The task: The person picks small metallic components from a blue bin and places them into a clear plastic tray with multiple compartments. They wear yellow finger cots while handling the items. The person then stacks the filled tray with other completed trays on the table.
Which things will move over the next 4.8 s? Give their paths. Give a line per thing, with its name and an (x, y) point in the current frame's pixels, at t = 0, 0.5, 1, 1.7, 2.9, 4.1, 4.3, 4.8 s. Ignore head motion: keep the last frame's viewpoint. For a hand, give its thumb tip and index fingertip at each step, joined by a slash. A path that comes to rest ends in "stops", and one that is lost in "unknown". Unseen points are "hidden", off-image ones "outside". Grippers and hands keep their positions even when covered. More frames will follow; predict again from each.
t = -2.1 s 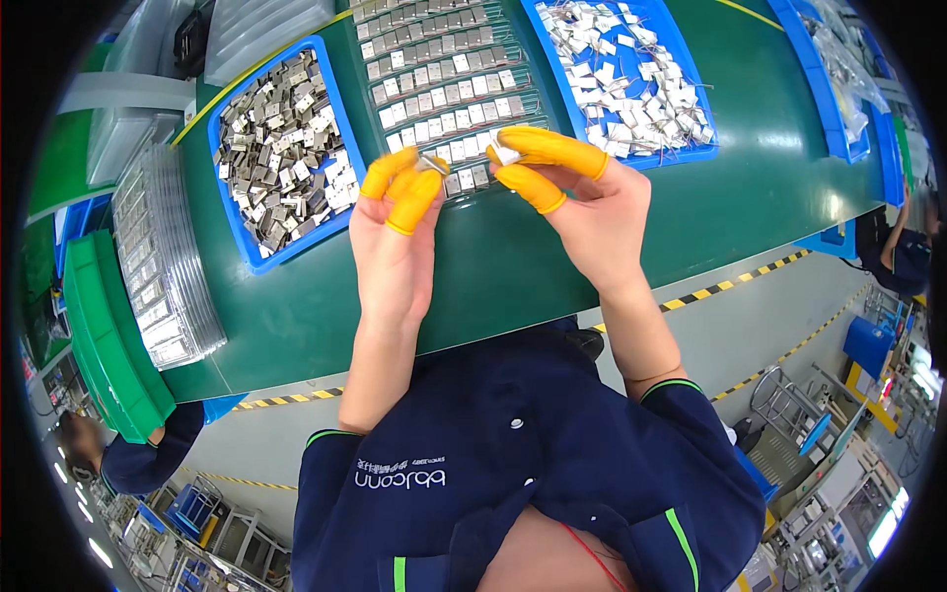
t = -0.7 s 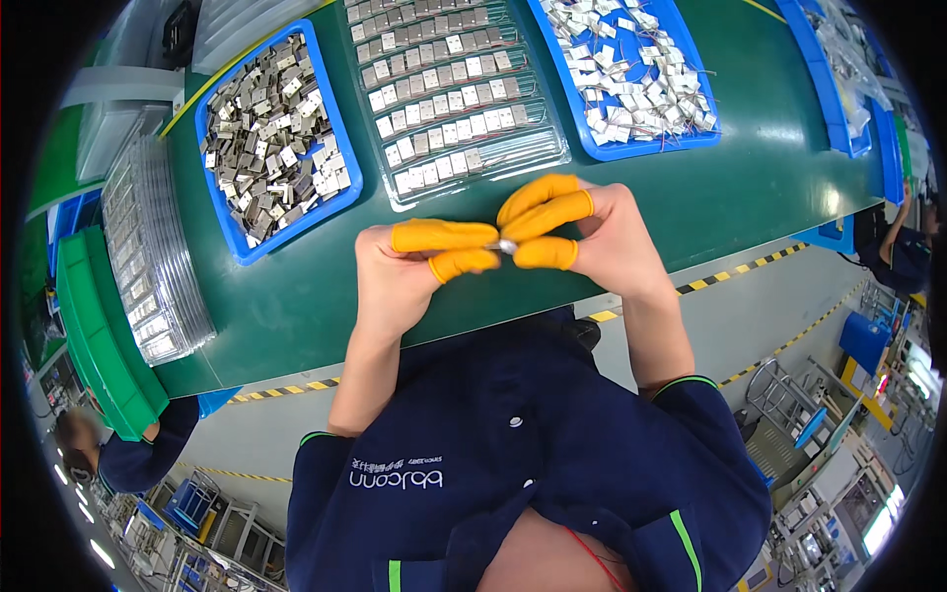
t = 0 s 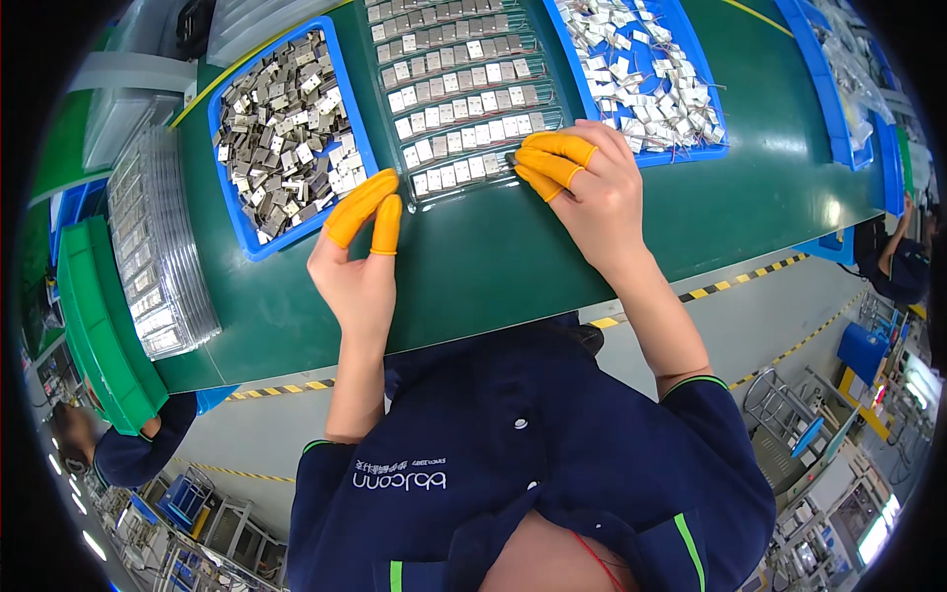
small metal shell: hidden hidden hidden (310, 137) (465, 177) (496, 200) (499, 214) (472, 198)
white wired insert: hidden hidden hidden (683, 73) (491, 173) (506, 199) hidden hidden
left hand: (392, 208)/(385, 184) (321, 210)/(305, 186) (313, 187)/(295, 163) (312, 151)/(300, 138) (456, 196)/(449, 162) (496, 223)/(501, 217) (496, 217)/(503, 220) (478, 215)/(490, 226)
right hand: (535, 172)/(532, 156) (564, 147)/(570, 124) (646, 119)/(661, 97) (692, 81)/(691, 64) (512, 183)/(505, 160) (525, 211)/(524, 188) (515, 225)/(512, 193) (537, 210)/(540, 182)

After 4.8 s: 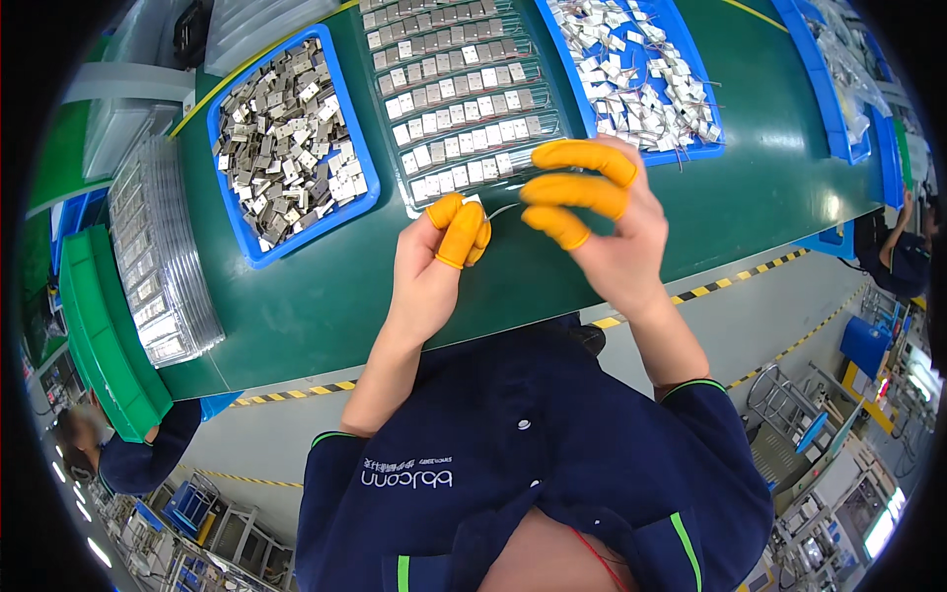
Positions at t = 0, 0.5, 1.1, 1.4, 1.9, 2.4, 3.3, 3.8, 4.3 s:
small metal shell: (472, 203) (521, 158) hidden hidden hidden hidden hidden hidden hidden
small metal shell: hidden hidden hidden hidden (314, 168) (407, 160) (395, 191) (381, 192) (398, 195)
white wired insert: hidden hidden hidden hidden (655, 62) (544, 95) (425, 175) (415, 180) (412, 190)
left hand: (478, 219)/(490, 230) (375, 218)/(416, 249) (318, 200)/(300, 188) (327, 202)/(314, 184) (316, 186)/(307, 167) (417, 184)/(411, 151) (386, 203)/(391, 175) (382, 213)/(369, 180) (394, 221)/(381, 189)
right hand: (536, 213)/(539, 186) (552, 165)/(545, 155) (658, 128)/(683, 107) (646, 93)/(658, 83) (660, 72)/(673, 63) (555, 105)/(553, 73) (438, 181)/(436, 157) (432, 185)/(433, 152) (430, 200)/(428, 168)

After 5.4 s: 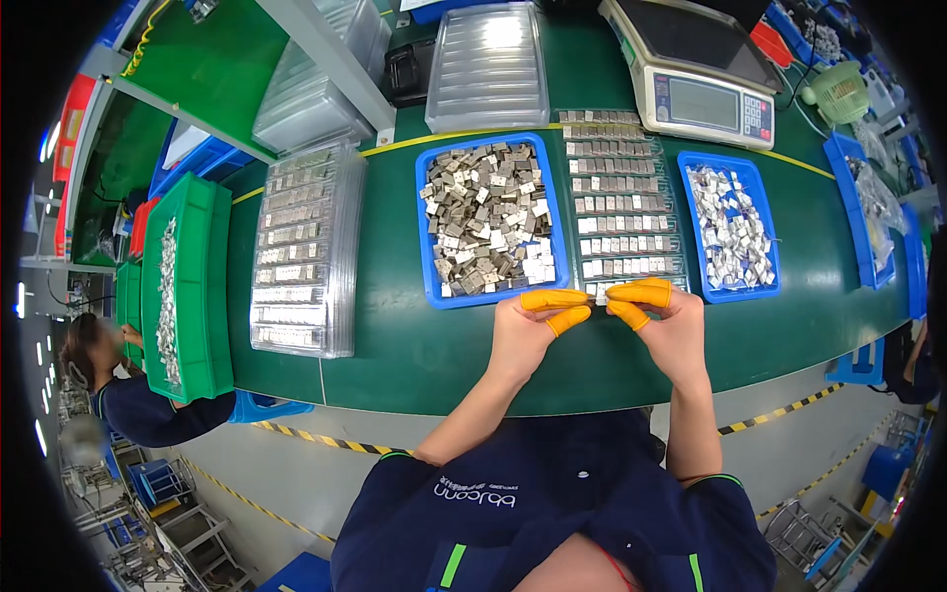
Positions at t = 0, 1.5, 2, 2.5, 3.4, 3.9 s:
small metal shell: (593, 300) (664, 285) (663, 285) (669, 284) hidden hidden
small metal shell: hidden hidden hidden hidden (527, 218) (555, 238)
left hand: (580, 314)/(580, 295) (593, 317)/(597, 297) (534, 289)/(543, 272) (557, 291)/(568, 268) (516, 227)/(515, 211) (554, 252)/(550, 233)
right hand: (616, 307)/(614, 289) (672, 298)/(678, 288) (677, 297)/(676, 285) (697, 298)/(704, 283) (742, 259)/(747, 245) (753, 256)/(759, 245)

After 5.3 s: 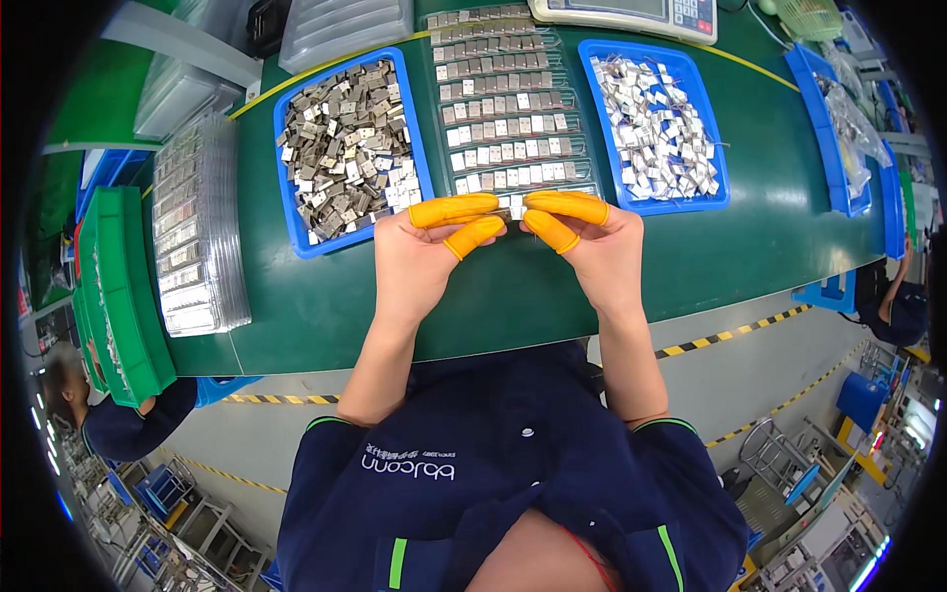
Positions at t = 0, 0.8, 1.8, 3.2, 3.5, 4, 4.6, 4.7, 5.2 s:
small metal shell: (503, 210) (544, 246) (521, 235) (556, 278) (555, 298) (571, 248) (585, 196) (575, 197) (583, 194)
white wired insert: (518, 209) (553, 246) hidden hidden hidden hidden hidden hidden hidden
left hand: (488, 224)/(485, 198) (529, 254)/(530, 232) (510, 236)/(521, 226) (543, 282)/(550, 268) (522, 307)/(539, 291) (542, 214)/(539, 207) (545, 239)/(552, 173) (549, 248)/(562, 188) (544, 258)/(558, 202)
right hand: (533, 222)/(532, 194) (555, 256)/(556, 223) (591, 218)/(615, 187) (570, 291)/(557, 280) (559, 319)/(545, 304) (594, 236)/(607, 210) (605, 206)/(602, 193) (601, 206)/(598, 194) (604, 206)/(606, 187)

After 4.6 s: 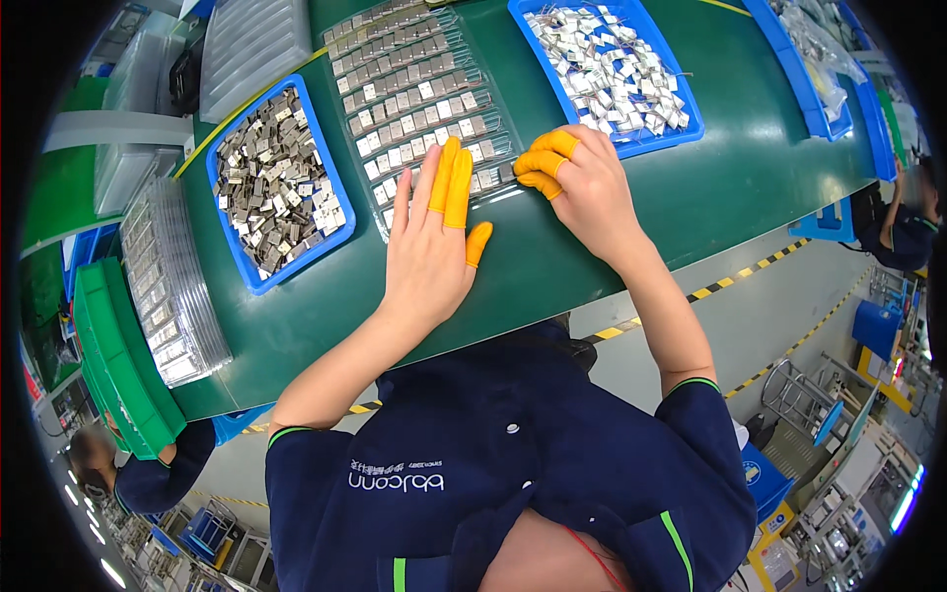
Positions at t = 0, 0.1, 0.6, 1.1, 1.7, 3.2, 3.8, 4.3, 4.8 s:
clear plastic tray lid: (254, 47) (254, 47) (254, 47) (254, 47) (254, 47) (223, 36) (377, 90) (417, 130) (439, 157)
left hand: (479, 226)/(467, 158) (488, 235)/(484, 170) (486, 245)/(486, 184) (455, 271)/(401, 223) (422, 284)/(382, 237) (355, 268)/(328, 228) (306, 291)/(308, 204) (404, 254)/(384, 205) (395, 267)/(386, 221)
right hand: (539, 177)/(531, 165) (536, 178)/(527, 167) (537, 177)/(534, 157) (501, 211)/(524, 148) (508, 168)/(517, 126) outside outside (354, 30)/(397, 17) (402, 27)/(437, 17)

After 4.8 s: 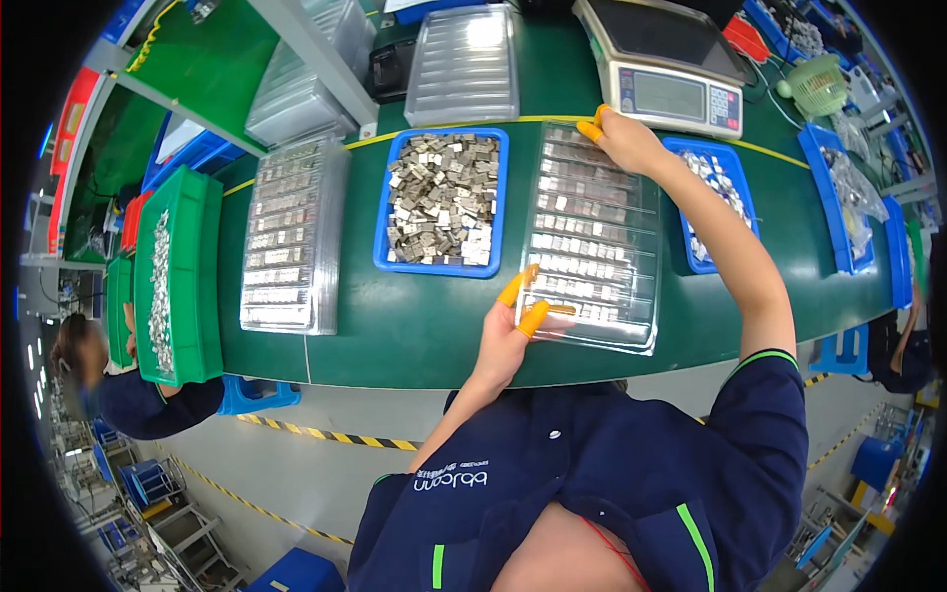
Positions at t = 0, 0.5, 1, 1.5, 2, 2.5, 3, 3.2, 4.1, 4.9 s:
clear compartment tray of components: (586, 229) (586, 229) (586, 229) (586, 229) (586, 229) (586, 229) (577, 243) (576, 266) (569, 349) (586, 360)
clear plastic tray lid: (592, 237) (584, 234) (583, 228) (580, 228) (581, 233) (579, 230) (576, 240) (577, 261) (571, 345) (587, 357)
left hand: (545, 304)/(537, 269) (530, 303)/(513, 268) (540, 299)/(523, 263) (537, 297)/(523, 263) (527, 303)/(509, 275) (526, 297)/(496, 273) (529, 307)/(492, 282) (512, 312)/(473, 300) (505, 390)/(504, 396) (519, 421)/(513, 397)
right hand: (582, 126)/(603, 127) (587, 128)/(603, 126) (598, 125)/(600, 125) (597, 127)/(598, 124) (592, 128)/(595, 125) (578, 129)/(581, 120) (584, 143)/(582, 130) (611, 166)/(604, 147) (675, 331)/(705, 318) (685, 363)/(672, 361)

